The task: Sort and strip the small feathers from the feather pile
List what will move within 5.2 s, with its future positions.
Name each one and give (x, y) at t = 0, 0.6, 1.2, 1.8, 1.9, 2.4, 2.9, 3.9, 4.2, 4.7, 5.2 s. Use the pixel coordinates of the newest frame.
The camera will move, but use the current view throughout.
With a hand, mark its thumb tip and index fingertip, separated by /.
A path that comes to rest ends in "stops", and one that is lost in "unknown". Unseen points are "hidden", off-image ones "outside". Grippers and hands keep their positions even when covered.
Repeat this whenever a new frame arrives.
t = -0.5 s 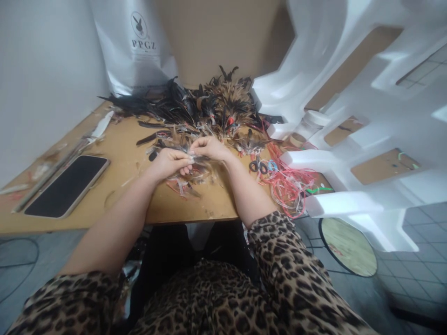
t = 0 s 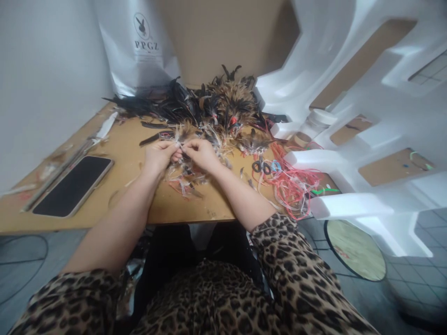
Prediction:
small brown feather tuft: (182, 134) (182, 142) (179, 137) (185, 135) (185, 135) (181, 133) (185, 133) (184, 141) stops
left hand: (180, 145)/(181, 148) (192, 158)/(193, 158) (183, 152)/(185, 154) (184, 150)/(185, 151) (184, 150)/(185, 152) (185, 149)/(184, 154) (183, 145)/(183, 142) (184, 148)/(182, 147) (187, 154)/(184, 151) (191, 158)/(189, 153) (189, 156)/(187, 154)
right hand: (184, 148)/(183, 152) (193, 147)/(193, 149) (183, 152)/(183, 156) (186, 146)/(190, 147) (186, 146)/(190, 147) (184, 146)/(188, 147) (187, 144)/(192, 147) (185, 152)/(189, 153) (190, 153)/(194, 158) (186, 151)/(190, 158) (192, 152)/(189, 150)

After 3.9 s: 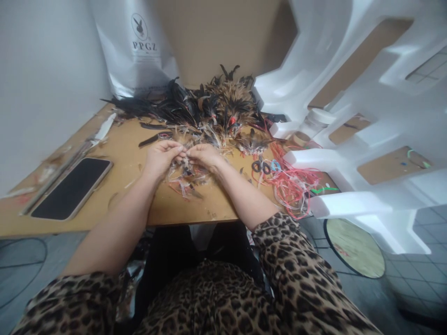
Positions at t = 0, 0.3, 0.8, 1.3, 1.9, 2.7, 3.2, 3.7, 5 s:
left hand: (184, 149)/(182, 148) (187, 155)/(183, 152) (190, 159)/(188, 154) (189, 156)/(186, 155) (188, 157)/(185, 155) (188, 157)/(186, 152) (186, 156)/(185, 150) (185, 155)/(184, 150) (182, 152)/(184, 151)
right hand: (184, 153)/(188, 154) (189, 154)/(194, 158) (185, 152)/(190, 159) (191, 152)/(188, 150) (193, 153)/(190, 155) (192, 154)/(188, 155) (191, 155)/(187, 155) (192, 153)/(190, 153) (193, 150)/(190, 152)

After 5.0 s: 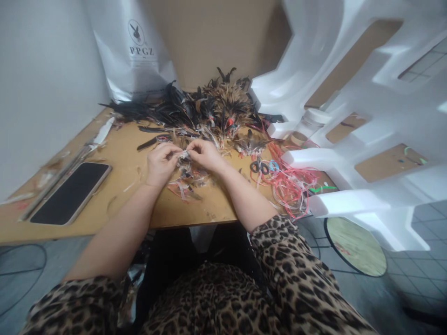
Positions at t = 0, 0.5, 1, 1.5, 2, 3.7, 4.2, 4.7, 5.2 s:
small brown feather tuft: (182, 144) (182, 144) (182, 144) (183, 134) (184, 137) (244, 139) (251, 143) (251, 142) (242, 138)
right hand: (191, 153)/(188, 154) (197, 147)/(194, 148) (194, 147)/(191, 150) (186, 144)/(188, 147) (187, 146)/(189, 150) (250, 136)/(253, 145) (262, 143)/(265, 140) (260, 138)/(256, 135) (243, 133)/(240, 132)

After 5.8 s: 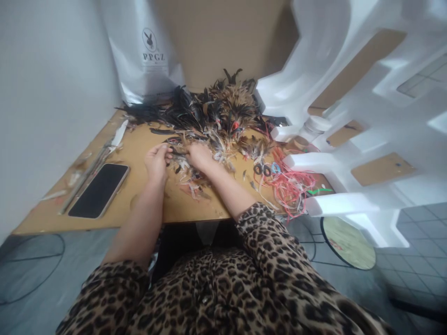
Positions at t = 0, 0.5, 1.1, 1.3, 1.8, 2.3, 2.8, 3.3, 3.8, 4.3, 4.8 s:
short dark feather: (180, 152) (187, 142) (184, 143) (185, 144) (182, 142) (185, 143) (189, 143) (186, 143) (186, 141) (153, 133) (156, 135)
left hand: (166, 146)/(168, 145) (172, 147)/(173, 146) (187, 155)/(185, 151) (186, 155)/(184, 151) (184, 154)/(181, 152) (187, 154)/(185, 153) (191, 156)/(191, 155) (193, 159)/(191, 156) (193, 158)/(191, 156) (162, 143)/(161, 145) (165, 144)/(164, 146)
right hand: (188, 153)/(186, 154) (191, 150)/(191, 152) (186, 151)/(186, 151) (192, 157)/(192, 158) (209, 182)/(208, 183) (192, 148)/(196, 151) (190, 149)/(193, 152) (191, 150)/(193, 153) (189, 150)/(192, 154) (188, 152)/(188, 155) (183, 157)/(184, 159)

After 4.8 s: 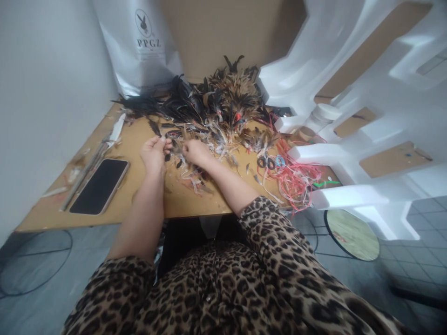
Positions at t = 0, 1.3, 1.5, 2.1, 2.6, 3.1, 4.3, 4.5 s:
short dark feather: (154, 128) (176, 133) (163, 128) (178, 132) (170, 129) (140, 127) (145, 126) (154, 126)
left hand: (165, 137)/(163, 139) (180, 145)/(178, 144) (171, 139)/(170, 141) (182, 145)/(180, 145) (176, 141)/(174, 142) (152, 135)/(152, 137) (158, 134)/(158, 136) (166, 133)/(165, 136)
right hand: (183, 151)/(185, 153) (182, 142)/(184, 146) (182, 147)/(182, 149) (182, 138)/(185, 141) (184, 140)/(185, 143) (184, 158)/(186, 160) (175, 124)/(176, 127) (182, 124)/(183, 127)

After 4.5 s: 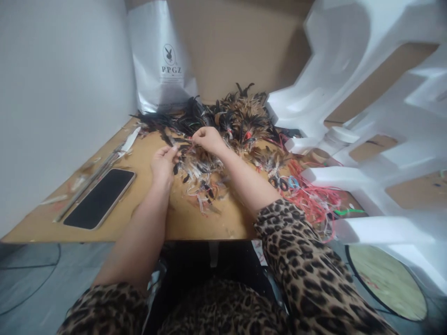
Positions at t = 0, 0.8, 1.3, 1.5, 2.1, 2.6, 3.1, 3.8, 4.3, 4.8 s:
short dark feather: (166, 139) (194, 147) (195, 149) (196, 149) (194, 150) (194, 150) (193, 149) (191, 150) (194, 150) (187, 151)
long black feather: (181, 140) (194, 145) (196, 146) (197, 146) (194, 147) (194, 147) (193, 146) (191, 146) (195, 147) (187, 148)
left hand: (178, 147)/(175, 149) (203, 159)/(199, 161) (204, 161)/(198, 162) (205, 161)/(199, 162) (203, 161)/(197, 162) (203, 162)/(197, 163) (202, 160)/(196, 162) (203, 161)/(200, 161) (204, 161)/(198, 163) (199, 159)/(195, 158)
right hand: (194, 139)/(194, 142) (206, 161)/(207, 162) (205, 162)/(206, 162) (207, 162)/(207, 163) (205, 165)/(205, 165) (208, 163)/(208, 163) (204, 165)/(205, 162) (206, 164)/(208, 165) (204, 163)/(206, 165) (209, 162)/(212, 162)

